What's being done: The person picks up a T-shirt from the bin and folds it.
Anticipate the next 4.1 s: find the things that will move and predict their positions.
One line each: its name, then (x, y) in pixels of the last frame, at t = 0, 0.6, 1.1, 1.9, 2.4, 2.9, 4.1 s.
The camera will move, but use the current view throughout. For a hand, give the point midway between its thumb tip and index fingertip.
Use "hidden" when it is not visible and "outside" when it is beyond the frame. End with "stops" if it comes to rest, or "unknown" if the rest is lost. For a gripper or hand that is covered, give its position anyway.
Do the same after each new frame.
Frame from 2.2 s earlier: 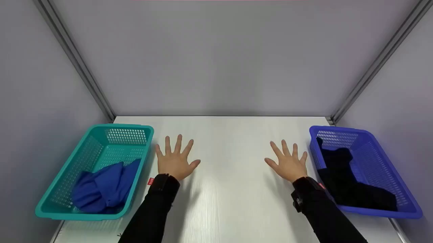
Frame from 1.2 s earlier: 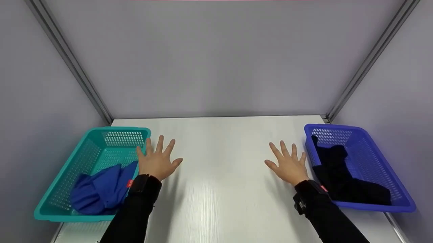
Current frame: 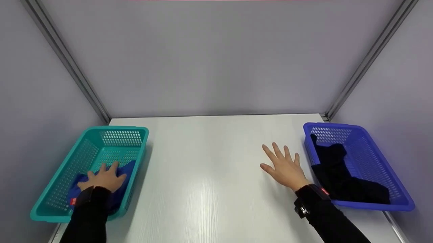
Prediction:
blue T-shirt: (116, 189) (103, 177) (110, 161) (138, 104) (204, 134) (232, 174) (230, 172)
left hand: (120, 169) (117, 189) unknown

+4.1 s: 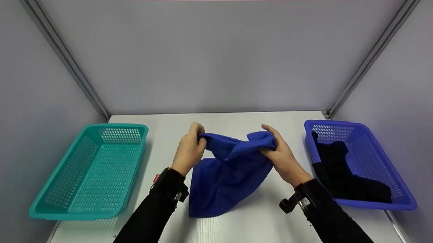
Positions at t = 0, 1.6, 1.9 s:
blue T-shirt: (229, 171) (243, 132) hidden
left hand: (202, 137) (205, 107) unknown
right hand: (258, 137) (289, 115) unknown

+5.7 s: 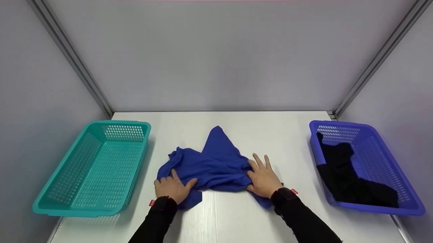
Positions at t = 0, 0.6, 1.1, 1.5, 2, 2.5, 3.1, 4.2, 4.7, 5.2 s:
blue T-shirt: (214, 168) (218, 169) (224, 164) (225, 162) (231, 158) (230, 159) (230, 160) (231, 171) (239, 155) (240, 151)
left hand: (183, 176) (181, 174) (207, 188) (189, 176) (195, 175) (206, 185) (188, 166) (179, 189) (191, 179) (191, 180)
right hand: (247, 182) (258, 175) (264, 170) (259, 181) (274, 170) (282, 173) (280, 172) (273, 194) (276, 177) (268, 171)

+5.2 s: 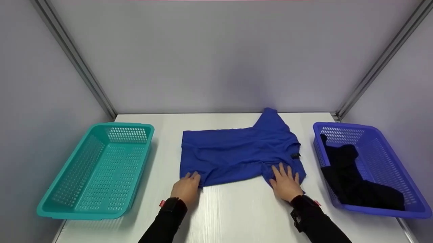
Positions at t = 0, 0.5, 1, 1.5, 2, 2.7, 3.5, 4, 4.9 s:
left hand: (194, 182) (181, 180) (175, 181) (173, 180) (173, 185) (173, 176) (172, 167) (173, 166) (183, 174)
right hand: (272, 174) (283, 182) (297, 183) (307, 181) (312, 176) (303, 147) (292, 134) (292, 135) (283, 163)

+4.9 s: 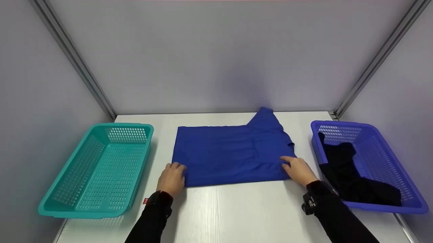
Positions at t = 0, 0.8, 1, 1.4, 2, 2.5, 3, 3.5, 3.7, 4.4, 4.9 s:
blue T-shirt: (237, 153) (236, 159) (236, 160) (236, 161) (237, 166) (235, 171) (236, 176) (238, 179) stops
left hand: (182, 173) (182, 182) (183, 179) (183, 179) (184, 177) (182, 182) (183, 177) (181, 180) (182, 181) (185, 169) (183, 168)
right hand: (281, 161) (282, 172) (280, 172) (280, 173) (280, 170) (281, 174) (281, 169) (283, 176) (280, 174) (279, 160) (276, 158)

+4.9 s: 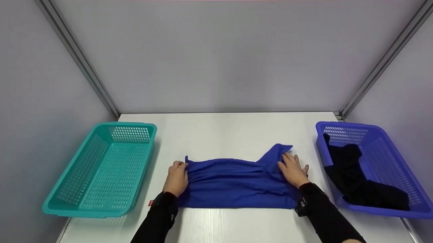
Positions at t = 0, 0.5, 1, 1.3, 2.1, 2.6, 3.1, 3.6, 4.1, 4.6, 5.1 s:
blue T-shirt: (240, 182) (239, 183) (238, 185) (238, 185) (238, 185) (238, 184) (241, 177) (240, 173) (239, 175) (237, 183) (237, 184)
left hand: (186, 168) (192, 174) (198, 177) (196, 181) (193, 176) (185, 163) (179, 146) (175, 139) (173, 149) (169, 166) (168, 174)
right hand: (280, 159) (275, 171) (271, 172) (270, 171) (276, 179) (292, 164) (297, 133) (299, 123) (295, 135) (296, 170) (303, 188)

